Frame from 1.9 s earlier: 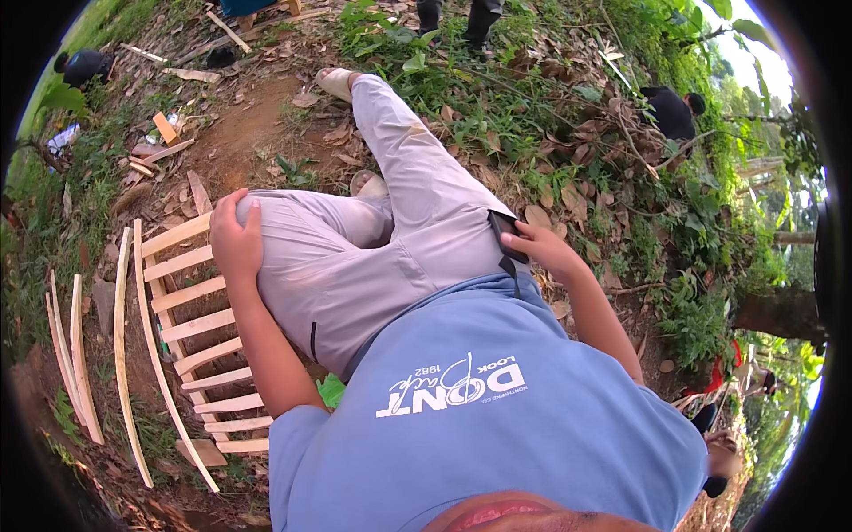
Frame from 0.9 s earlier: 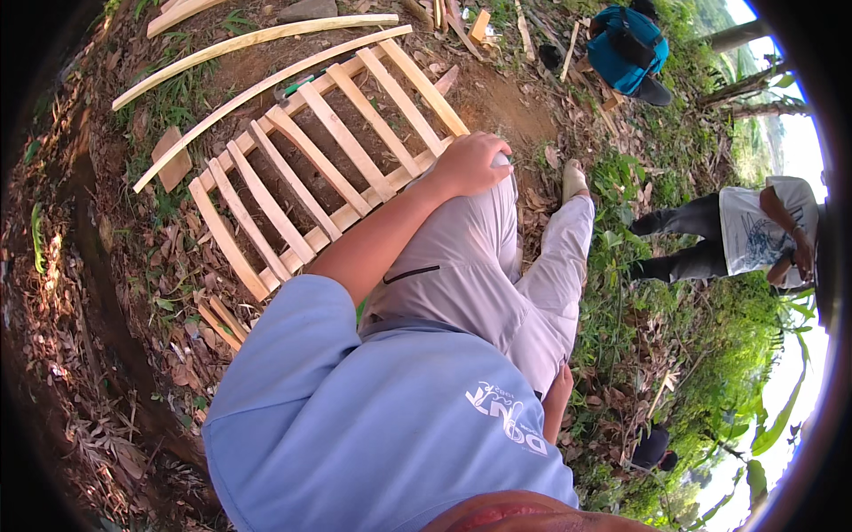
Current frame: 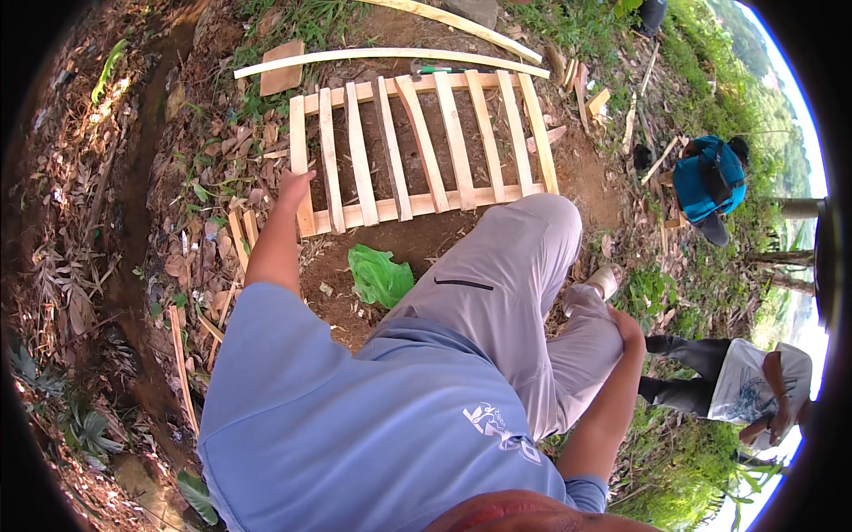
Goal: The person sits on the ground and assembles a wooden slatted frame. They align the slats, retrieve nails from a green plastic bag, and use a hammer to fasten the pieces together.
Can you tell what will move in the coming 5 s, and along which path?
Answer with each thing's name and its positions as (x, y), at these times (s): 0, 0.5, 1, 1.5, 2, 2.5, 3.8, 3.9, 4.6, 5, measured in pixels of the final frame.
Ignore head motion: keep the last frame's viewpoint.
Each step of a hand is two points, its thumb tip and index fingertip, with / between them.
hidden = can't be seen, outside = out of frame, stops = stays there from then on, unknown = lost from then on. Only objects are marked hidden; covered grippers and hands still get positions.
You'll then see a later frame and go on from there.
wooden slatted frame: (415, 144) (409, 142) (410, 148) (356, 174) (348, 185) (351, 179) (366, 170) (365, 171) (353, 174) (360, 168)
left hand: (312, 173)/(298, 173) (301, 176)/(292, 178) (299, 168)/(288, 169) (253, 213)/(243, 211) (254, 220)/(250, 227) (267, 197)/(250, 201) (489, 220)/(500, 195) (488, 221)/(500, 196) (474, 227)/(489, 204) (468, 231)/(490, 203)
right hand: (613, 305)/(611, 313) (595, 307)/(599, 312) (603, 317)/(608, 323) (602, 311)/(607, 317) (602, 313)/(606, 318) (608, 311)/(610, 316) (609, 315)/(611, 320) (610, 316)/(611, 320) (558, 210)/(572, 198) (497, 209)/(503, 204)

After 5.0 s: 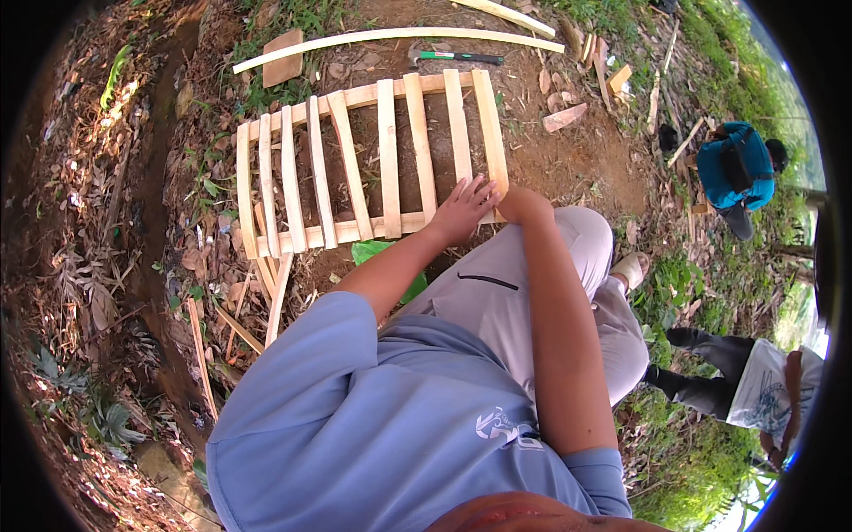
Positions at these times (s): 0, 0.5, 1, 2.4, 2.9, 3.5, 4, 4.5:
left hand: (471, 222)/(494, 193) (471, 225)/(492, 192) (470, 223)/(492, 192) (466, 146)/(453, 150) stops
right hand: (501, 199)/(509, 192) (497, 205)/(496, 204) stops

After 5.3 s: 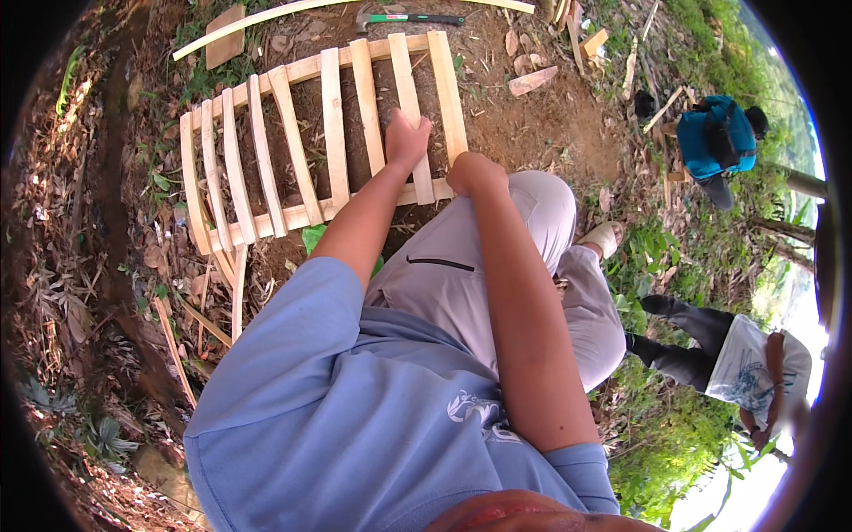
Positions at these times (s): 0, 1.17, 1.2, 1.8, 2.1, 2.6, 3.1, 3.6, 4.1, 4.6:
green plastic bag: (315, 239) (315, 239) (315, 239) (315, 239) (315, 239) (315, 239) (315, 239) (315, 239) (315, 239) (314, 275)
left hand: (426, 119)/(407, 120) (421, 119)/(402, 119) (421, 119)/(402, 119) (417, 115)/(387, 92) (416, 117)/(389, 91) (418, 118)/(388, 88) (403, 113)/(372, 75) (357, 87)/(339, 69) (250, 183)/(253, 163) (303, 278)/(304, 279)
right hand: (460, 175)/(461, 173) (461, 166)/(462, 163) (461, 164)/(464, 161) (485, 161)/(488, 142) (587, 231)/(590, 213) (619, 279)/(624, 270) (604, 267)/(612, 262) (600, 267)/(608, 265) (605, 263)/(613, 261) (602, 251)/(611, 249)

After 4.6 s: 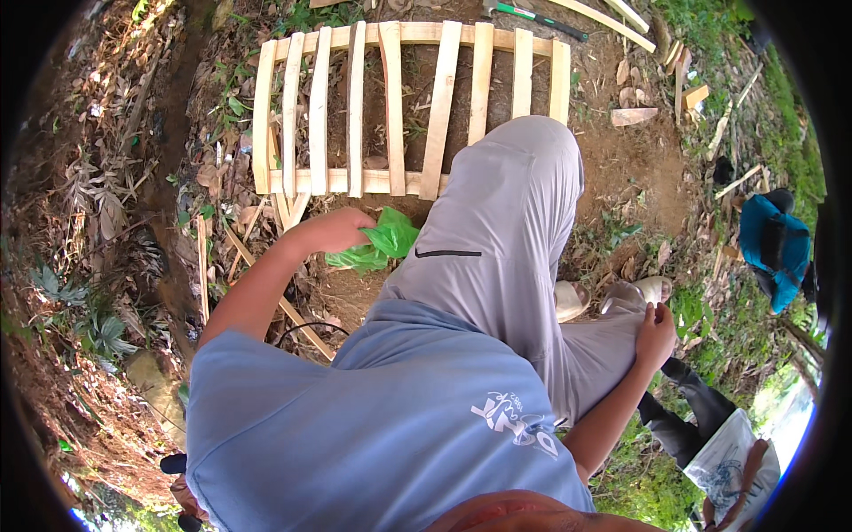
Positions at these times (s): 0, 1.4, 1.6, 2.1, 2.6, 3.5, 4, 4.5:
green plastic bag: (379, 239) (616, 269) (629, 274) (606, 282) (635, 268) (605, 238) (585, 212) (566, 202)
metal nail: hidden hidden hidden hidden hidden (627, 260) (641, 260) (651, 270)
left hand: (370, 241)/(369, 241) (615, 216)/(595, 208) (625, 248)/(600, 239) (617, 264)/(594, 257) (647, 247)/(639, 232) (605, 202)/(612, 186) (582, 229)/(582, 227) (573, 217)/(569, 216)
right hand: (651, 305)/(659, 306) (610, 301)/(613, 296) (585, 280)/(584, 270) (540, 246)/(550, 247) (620, 280)/(620, 277) (629, 276)/(637, 272) (641, 273)/(664, 270) (649, 285)/(669, 285)

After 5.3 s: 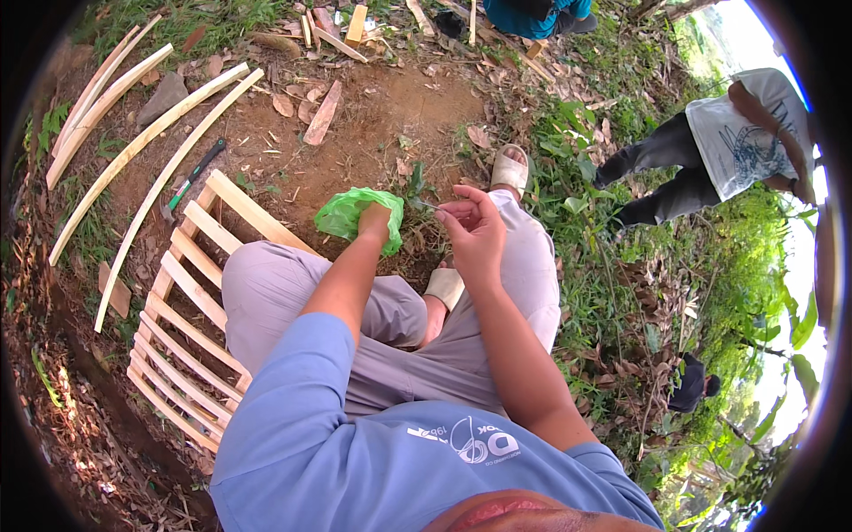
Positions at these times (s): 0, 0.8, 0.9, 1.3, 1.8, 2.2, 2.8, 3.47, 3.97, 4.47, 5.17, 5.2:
wooden slatted frame: (200, 327) (200, 327) (200, 327) (200, 327) (200, 327) (200, 327) (200, 327) (178, 332) (175, 327) (178, 330) (202, 339) (201, 340)
green plastic bag: (358, 215) (366, 222) (373, 221) (372, 222) (372, 224) (387, 229) (345, 234) stops
metal nail: (427, 205) (430, 203) (438, 204) (436, 204) (431, 205) (423, 202) (428, 204) (346, 201) hidden hidden hidden hidden
left hand: (386, 218)/(383, 215) (399, 216)/(400, 213) (399, 216)/(401, 212) (393, 219)/(393, 218) (400, 221)/(397, 219) (392, 225)/(395, 225) (243, 226)/(255, 215) (211, 217)/(190, 207) (212, 219)/(191, 208) (213, 217)/(192, 209) stops
right hand: (441, 214)/(455, 191) (445, 212)/(458, 190) (446, 211)/(459, 190) (441, 211)/(454, 190) (441, 212)/(454, 190) (437, 210)/(450, 189) (435, 214)/(435, 204) (350, 201)/(352, 199) (206, 199)/(208, 196) (213, 196)/(217, 192) (246, 177)/(249, 180) (244, 191)/(248, 192)

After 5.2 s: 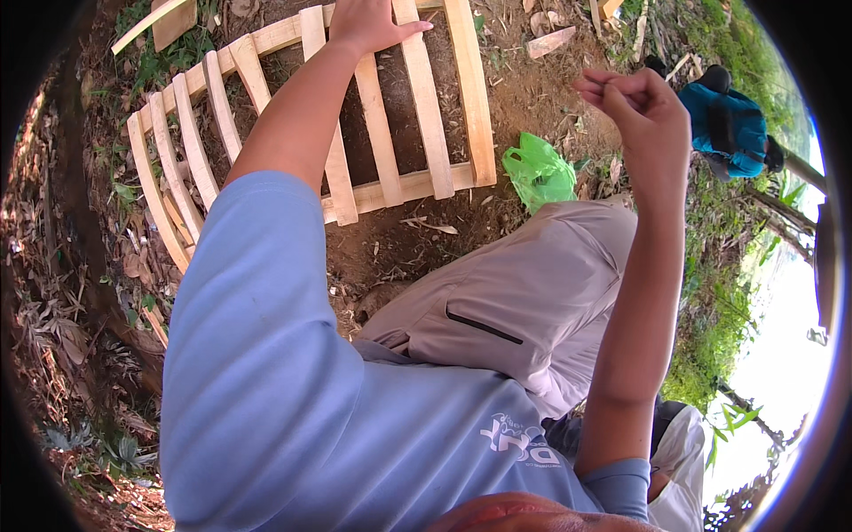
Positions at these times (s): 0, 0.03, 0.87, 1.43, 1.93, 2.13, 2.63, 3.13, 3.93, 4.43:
left hand: (427, 27)/outside (426, 26)/outside (419, 26)/outside (417, 25)/outside (417, 24)/outside (417, 25)/outside (423, 24)/outside (417, 24)/outside stops
right hand: (604, 87)/(602, 91) (583, 86)/(583, 91) (435, 173)/(443, 170) (430, 169)/(435, 164) (426, 170)/(433, 163) (421, 174)/(434, 162) (427, 177)/(444, 162) (431, 174)/(440, 163) (421, 156)/(419, 154) (536, 106)/(556, 121)

